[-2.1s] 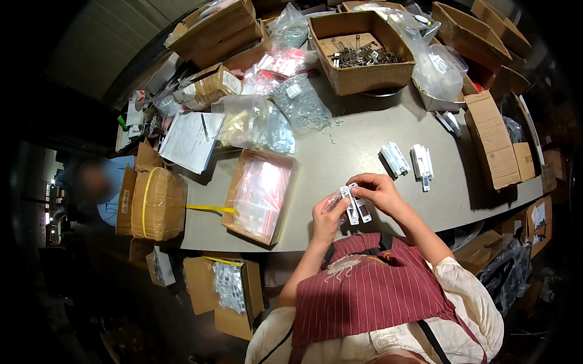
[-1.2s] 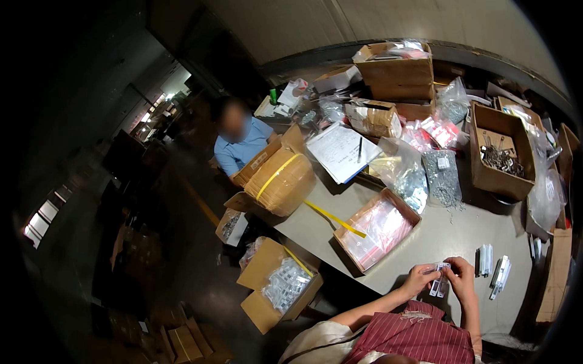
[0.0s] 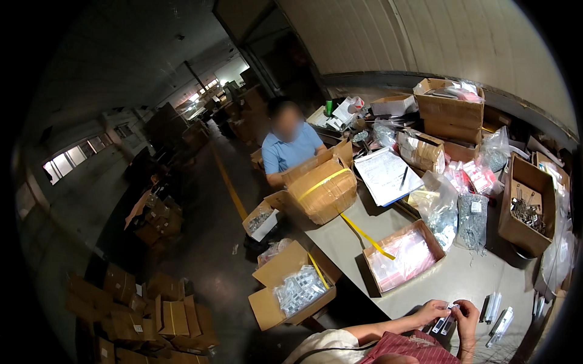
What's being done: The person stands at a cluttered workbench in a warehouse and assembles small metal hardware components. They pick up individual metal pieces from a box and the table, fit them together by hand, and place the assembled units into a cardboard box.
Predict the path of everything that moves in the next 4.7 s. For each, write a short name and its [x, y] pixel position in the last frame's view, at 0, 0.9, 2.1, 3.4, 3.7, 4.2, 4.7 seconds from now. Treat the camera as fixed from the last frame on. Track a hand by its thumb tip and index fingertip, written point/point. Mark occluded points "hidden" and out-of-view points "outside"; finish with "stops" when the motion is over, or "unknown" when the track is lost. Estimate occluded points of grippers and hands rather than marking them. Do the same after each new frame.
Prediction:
bunch of white metal latches: [492, 308] [492, 308] [492, 308] [502, 306] [510, 314] stops
left hand: [450, 310]/[450, 313] [449, 310]/[447, 314] [449, 307]/[449, 309] [450, 313]/[452, 310] [450, 314]/[449, 311] [445, 320]/[447, 312] [439, 323]/[443, 316]
right hand: [454, 310]/[455, 306] [454, 310]/[455, 305] [452, 305]/[454, 301] [488, 293]/[490, 287] [468, 303]/[469, 298] [450, 320]/[455, 313] [450, 319]/[452, 311]

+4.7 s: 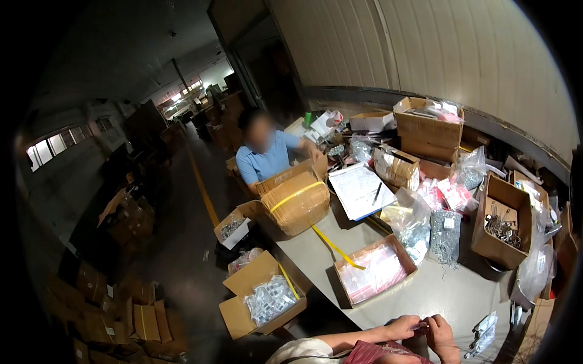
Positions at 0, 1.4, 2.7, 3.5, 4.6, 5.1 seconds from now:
white metal latch: hidden hidden [412, 333] [418, 342] [425, 337] [424, 337]
small clear plastic bag: [421, 327] [415, 338] [412, 334] [419, 340] [421, 335] [420, 334]
left hand: [412, 333]/[417, 327] [410, 329]/[417, 326] [414, 341]/[420, 338] [425, 339]/[424, 346] [428, 332]/[433, 338] [428, 328]/[431, 336]
right hand: [424, 329]/[425, 322] [421, 338]/[425, 333] [432, 325]/[437, 321] [434, 322]/[432, 317] [434, 318]/[435, 312] [433, 317]/[434, 312]

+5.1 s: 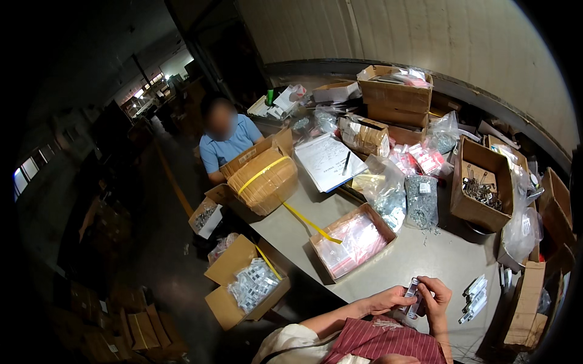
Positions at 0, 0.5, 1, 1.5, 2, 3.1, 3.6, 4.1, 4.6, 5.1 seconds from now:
white metal latch: [411, 292] [399, 307] hidden hidden hidden [416, 285] [414, 284] [413, 280] [415, 273] [421, 266]
white metal latch: [414, 307] [404, 308] hidden hidden hidden [421, 293] [418, 298] [416, 295] [417, 292] [414, 299]
small clear plastic bag: [409, 304] [398, 306] [409, 283] [408, 291] [399, 293] [419, 289] [415, 297] [411, 295] [413, 293] [409, 298]
left hand: [416, 298]/[420, 305] [410, 293]/[419, 290] [413, 284]/[417, 276] [405, 286]/[411, 273] [397, 300]/[399, 293] [408, 287]/[411, 296] [407, 287]/[410, 293] [404, 284]/[406, 293] [405, 278]/[403, 293] [400, 300]/[400, 304]
right hand: [420, 286]/[420, 280] [412, 300]/[411, 287] [412, 288]/[419, 280] [412, 294]/[416, 291] [404, 294]/[408, 290] [425, 278]/[425, 277] [423, 279]/[421, 278] [425, 274]/[423, 276] [423, 272]/[420, 274] [418, 281]/[417, 282]

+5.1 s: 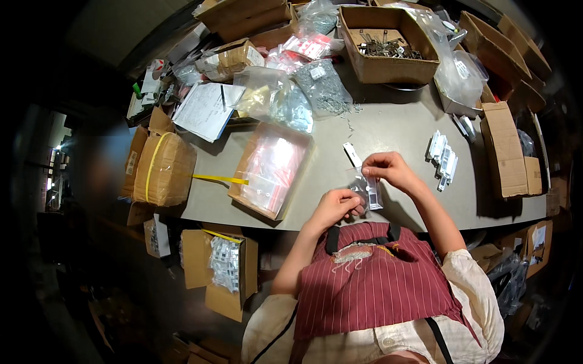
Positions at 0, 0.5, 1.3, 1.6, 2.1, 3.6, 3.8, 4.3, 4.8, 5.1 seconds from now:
white metal latch: [353, 157] [353, 157] [353, 157] [353, 157] [353, 157] [349, 183] [348, 187] [353, 186] [358, 185] [360, 185]
white metal latch: [373, 191] [350, 207] [344, 204] [343, 203] [344, 203] [354, 200] [355, 200] [353, 200] hidden hidden
small clear plastic bag: [366, 193] [347, 204] [340, 201] [340, 200] [340, 199] [352, 198] [353, 198] [352, 199] hidden hidden
left hand: [358, 201]/[362, 203] [349, 189]/[359, 189] [334, 183]/[343, 183] [331, 182]/[341, 182] [333, 184]/[341, 183] [346, 180]/[355, 180] [348, 180]/[356, 179] [347, 181]/[356, 180] [348, 197]/[349, 189] [347, 200]/[349, 199]
right hand: [364, 172]/[364, 172] [359, 158]/[364, 155] [360, 148]/[362, 153] [377, 123]/[374, 129] [373, 117]/[382, 116] [359, 164]/[364, 167] [365, 163]/[371, 168] [389, 158]/[385, 160] [356, 164]/[366, 168] [354, 174]/[365, 165]

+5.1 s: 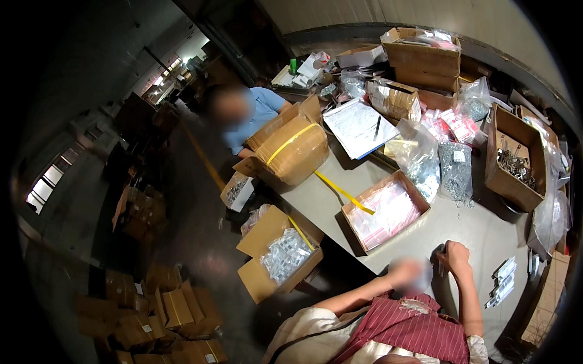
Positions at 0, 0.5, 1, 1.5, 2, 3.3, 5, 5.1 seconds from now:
white metal latch: [441, 266] [451, 261] [459, 264] [457, 275] [450, 277] [436, 268] stops
white metal latch: hidden hidden [422, 259] [420, 267] [424, 279] [419, 283] [432, 281] [432, 278]
small clear plastic bag: hidden hidden [421, 257] [419, 262] [422, 274] [422, 280] [437, 271] [438, 269]
left hand: [420, 271]/[420, 272] [417, 248]/[418, 250] [423, 238]/[432, 243] [423, 248]/[431, 254] [427, 267]/[433, 269] [426, 284]/[436, 276] [433, 284]/[439, 276] [433, 284]/[439, 275]
right hand: [437, 254]/[449, 252] [448, 254]/[454, 253] [462, 258]/[461, 263] [459, 258]/[461, 265] [457, 271]/[462, 269] [445, 261]/[450, 262] [448, 267]/[450, 265] [448, 267]/[450, 264]

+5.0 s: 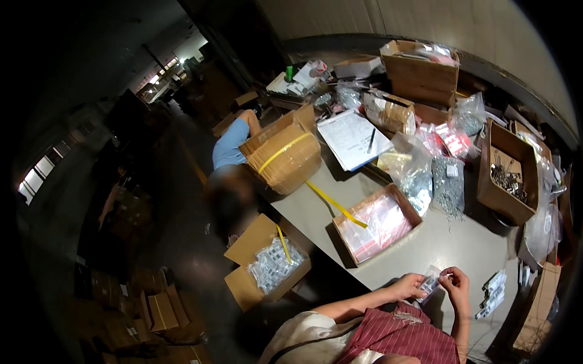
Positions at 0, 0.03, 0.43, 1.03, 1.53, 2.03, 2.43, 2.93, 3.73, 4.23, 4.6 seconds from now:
left hand: [424, 297]/[429, 289] [424, 296]/[429, 288] [422, 294]/[435, 285] [417, 287]/[418, 283] [421, 283]/[420, 279] [423, 276]/[425, 274] [422, 276]/[426, 275] [418, 280]/[423, 271] [426, 275]/[424, 273] [426, 271]/[424, 270] [430, 277]/[429, 276]
right hand: [439, 280]/[441, 278] [439, 280]/[441, 277] [425, 297]/[427, 290] [429, 287]/[428, 289] [446, 264]/[432, 263] [447, 266]/[433, 259] [442, 270]/[432, 261] [426, 290]/[429, 285] [433, 280]/[437, 276] [433, 274]/[435, 272] [438, 283]/[439, 281]

